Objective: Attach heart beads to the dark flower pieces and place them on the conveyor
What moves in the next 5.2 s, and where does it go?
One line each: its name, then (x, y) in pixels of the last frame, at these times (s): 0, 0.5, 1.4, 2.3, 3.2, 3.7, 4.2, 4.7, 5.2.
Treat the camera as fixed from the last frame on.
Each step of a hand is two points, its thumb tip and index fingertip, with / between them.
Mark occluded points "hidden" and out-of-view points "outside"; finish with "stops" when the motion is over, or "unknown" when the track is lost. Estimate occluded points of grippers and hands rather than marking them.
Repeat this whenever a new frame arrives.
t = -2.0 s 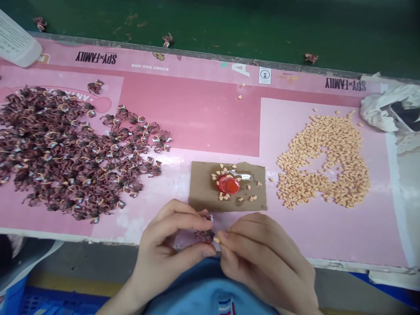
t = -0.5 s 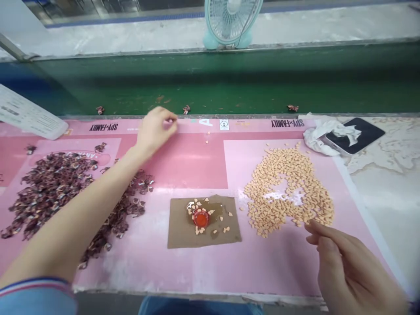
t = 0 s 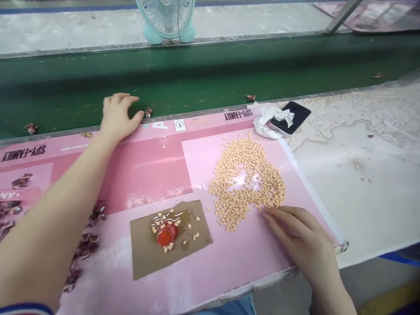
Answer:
dark flower piece: (201, 113) (284, 90) stops
dark flower piece: (148, 112) (157, 118) (149, 173) outside (140, 299) (148, 296) (163, 288) (154, 299) (149, 292)
beige heart bead: hidden hidden (178, 265) outside (164, 276) (158, 280) (147, 295) (143, 295) (159, 266)
left hand: (140, 112)/(137, 102) (149, 120)/(151, 117) (111, 180)/(128, 184) outside (142, 288)/(142, 299) (136, 292)/(138, 293) (147, 294)/(142, 291) (137, 294)/(142, 305) (133, 294)/(141, 289)
right hand: (270, 215)/(265, 212) (262, 211)/(260, 215) (184, 255)/(177, 271) (161, 307)/outside (172, 269)/(163, 282) (165, 269)/(157, 284) (155, 282)/(144, 300) (151, 281)/(143, 299) (167, 258)/(160, 271)

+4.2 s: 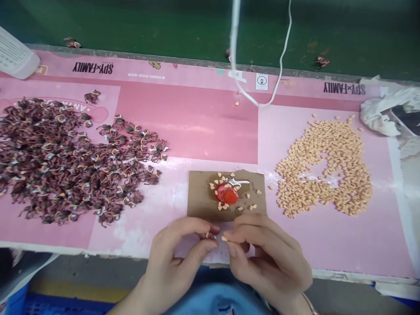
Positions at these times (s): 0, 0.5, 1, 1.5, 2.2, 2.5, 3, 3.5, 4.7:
dark flower piece: (207, 235) (202, 241) (197, 234) (193, 222) (211, 239) (211, 233) (206, 40) hidden hidden
white fan cable: (261, 106) (261, 106) (261, 106) (261, 106) (261, 106) (261, 106) (261, 106) (261, 106) (313, 9)
beige heart bead: (224, 238) (216, 236) (233, 218) (238, 198) (224, 249) (222, 235) hidden hidden hidden
left hand: (210, 236)/(215, 233) (203, 233)/(216, 244) (200, 231)/(215, 231) (190, 226)/(196, 223) (209, 245)/(206, 239) (211, 237)/(204, 235) (201, 83)/(184, 93) (182, 40)/(175, 30) (105, 130)/(113, 128)
right hand: (229, 230)/(226, 242) (229, 228)/(221, 240) (242, 214)/(234, 222) (250, 199)/(242, 205) (239, 236)/(232, 257) (232, 250)/(218, 238) (327, 162)/(298, 139) (303, 64)/(308, 60) (328, 5)/outside

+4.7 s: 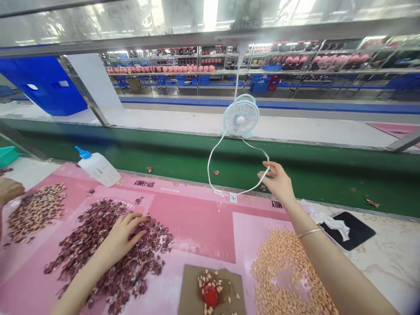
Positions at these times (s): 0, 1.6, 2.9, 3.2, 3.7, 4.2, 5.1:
white fan cable: (236, 194) outside outside outside outside outside outside
left hand: (145, 226)/(147, 222) (293, 5)/(291, 22) outside outside outside (280, 10)/outside outside
right hand: (258, 171)/(262, 165) (297, 70)/(266, 93) outside (298, 24)/(283, 19) (411, 51)/(361, 59) outside outside

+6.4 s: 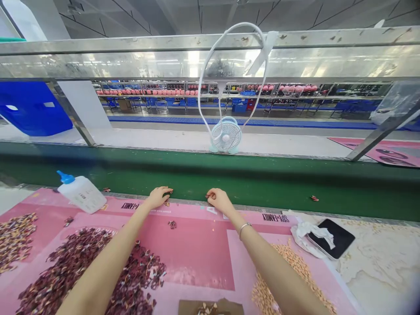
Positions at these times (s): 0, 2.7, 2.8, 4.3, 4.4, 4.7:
dark flower piece: (173, 225) hidden outside outside outside outside
right hand: (203, 199)/(204, 193) outside outside outside outside outside

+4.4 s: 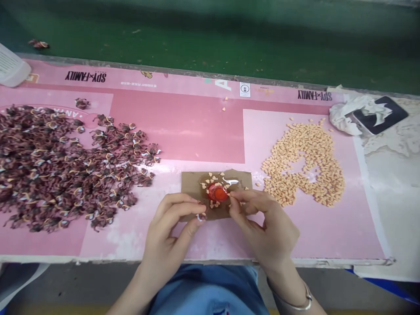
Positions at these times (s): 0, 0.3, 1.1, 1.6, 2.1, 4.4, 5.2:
dark flower piece: (201, 216) (194, 215) (198, 224) (205, 232) (203, 241) (237, 53) (237, 53)
dark flower piece: (39, 44) (39, 44) (39, 44) (39, 44) (39, 44) (152, 206) (210, 239)
beige heart bead: (228, 195) (227, 196) (228, 228) (230, 233) (218, 243) hidden hidden
beige heart bead: hidden hidden hidden hidden hidden (297, 201) (220, 231)
left hand: (195, 215)/(205, 212) (191, 215)/(199, 210) (209, 233)/(207, 214) (207, 239)/(204, 232) (204, 231)/(210, 231) (161, 212)/(173, 209) (208, 224)/(221, 235)
right hand: (235, 194)/(245, 216) (234, 197)/(244, 221) (234, 228)/(267, 271) (237, 231)/(269, 266) (228, 236)/(260, 286) (305, 207)/(305, 214) (231, 229)/(237, 248)

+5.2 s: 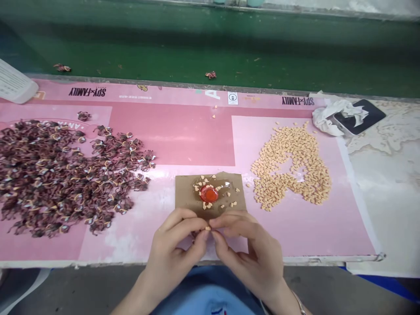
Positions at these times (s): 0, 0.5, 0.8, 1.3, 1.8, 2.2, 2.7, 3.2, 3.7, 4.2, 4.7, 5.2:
dark flower piece: (196, 234) (188, 228) (184, 224) (182, 221) (182, 221) (190, 229) (178, 157) (163, 74) (218, 70) stops
dark flower piece: (62, 67) (62, 67) (62, 67) (62, 67) (62, 67) (62, 67) (62, 67) (141, 70) (166, 71) (160, 78) (198, 229) (189, 229)
beige heart bead: (208, 228) (205, 228) (211, 217) (218, 196) (218, 199) (197, 222) hidden hidden hidden hidden hidden hidden
beige heart bead: hidden hidden hidden hidden hidden hidden hidden hidden hidden (282, 197) (212, 234) (209, 229)
left hand: (199, 223)/(210, 233) (198, 225)/(206, 231) (201, 226)/(200, 221) (189, 223)/(194, 212) (183, 222)/(189, 217) (185, 235)/(184, 242) (186, 224)/(195, 221) (164, 88)/(168, 84) (171, 63)/(167, 67) (159, 72)/(156, 74) (201, 224)/(207, 230) (197, 226)/(207, 233)
right hand: (219, 227)/(222, 242) (215, 224)/(216, 235) (219, 215)/(226, 232) (224, 198)/(229, 208) (225, 204)/(230, 217) (206, 220)/(215, 238) (219, 230)/(206, 228) (295, 211)/(298, 206) (296, 208)/(295, 208) (290, 201)/(287, 203) (225, 227)/(241, 252) (221, 224)/(230, 240)

